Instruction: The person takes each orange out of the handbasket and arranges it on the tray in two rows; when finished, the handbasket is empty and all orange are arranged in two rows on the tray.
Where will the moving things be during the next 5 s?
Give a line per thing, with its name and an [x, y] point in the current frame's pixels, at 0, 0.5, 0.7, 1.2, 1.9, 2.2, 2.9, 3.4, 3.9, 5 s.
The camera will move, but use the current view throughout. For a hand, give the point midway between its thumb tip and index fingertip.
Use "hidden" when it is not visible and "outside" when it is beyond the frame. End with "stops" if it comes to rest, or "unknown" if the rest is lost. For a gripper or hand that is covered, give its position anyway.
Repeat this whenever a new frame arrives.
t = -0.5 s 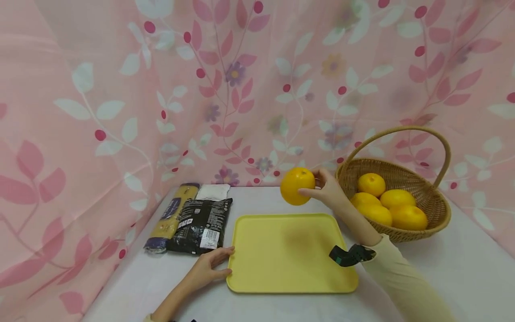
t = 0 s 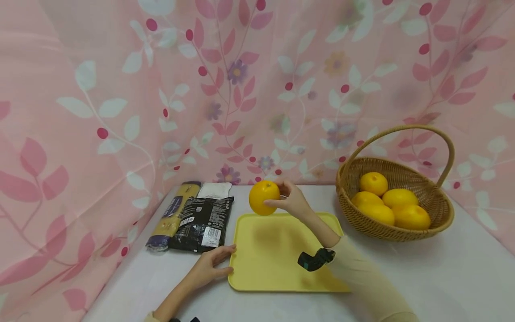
orange: [264, 198] [253, 209] [253, 211] [253, 216] [252, 216] [253, 216] [252, 218] [249, 210] [250, 213] [251, 216]
right hand: [267, 194] [255, 207] [254, 208] [254, 213] [250, 212] [252, 212] [250, 212] [249, 207] [248, 214] [255, 204]

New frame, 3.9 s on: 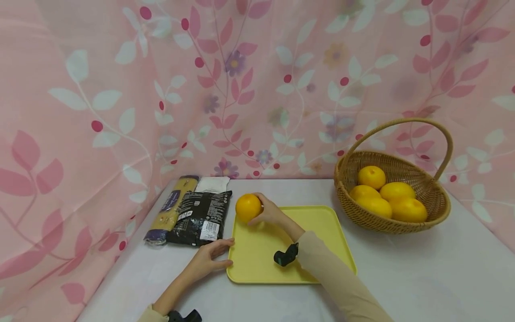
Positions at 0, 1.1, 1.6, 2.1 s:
right hand: [246, 209] [253, 198] [304, 176] [357, 147]

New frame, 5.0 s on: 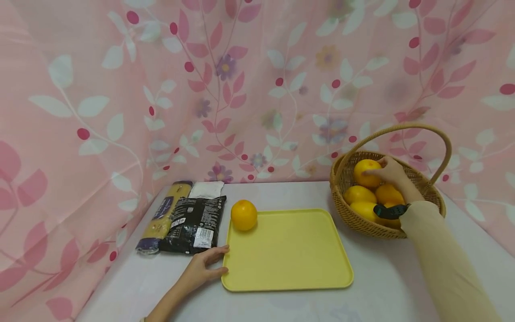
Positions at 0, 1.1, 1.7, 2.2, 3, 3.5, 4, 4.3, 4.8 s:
orange: [368, 173] [374, 168] [378, 177] [352, 186] [301, 197] [287, 201] [282, 211] stops
right hand: [370, 168] [380, 161] [385, 171] [360, 180] [299, 189] [286, 195] [281, 204] stops

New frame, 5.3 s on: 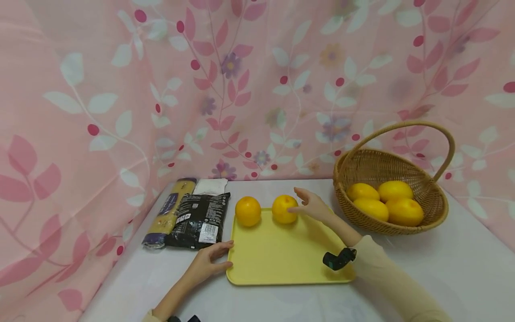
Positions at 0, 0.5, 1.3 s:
right hand: [290, 199] [313, 182] [361, 153]

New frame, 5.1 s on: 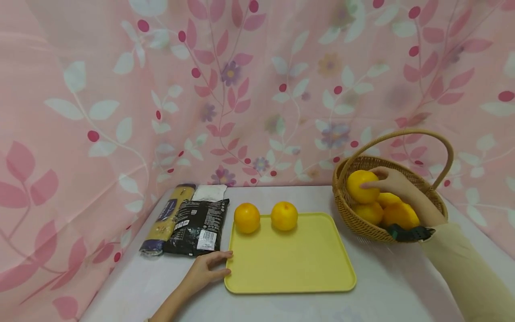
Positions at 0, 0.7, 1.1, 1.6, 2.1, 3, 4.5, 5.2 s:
orange: [363, 186] [366, 188] [348, 198] [323, 215] [318, 219] stops
right hand: [365, 179] [368, 179] [352, 188] [322, 211] [317, 216] [316, 212] [366, 161] [366, 162]

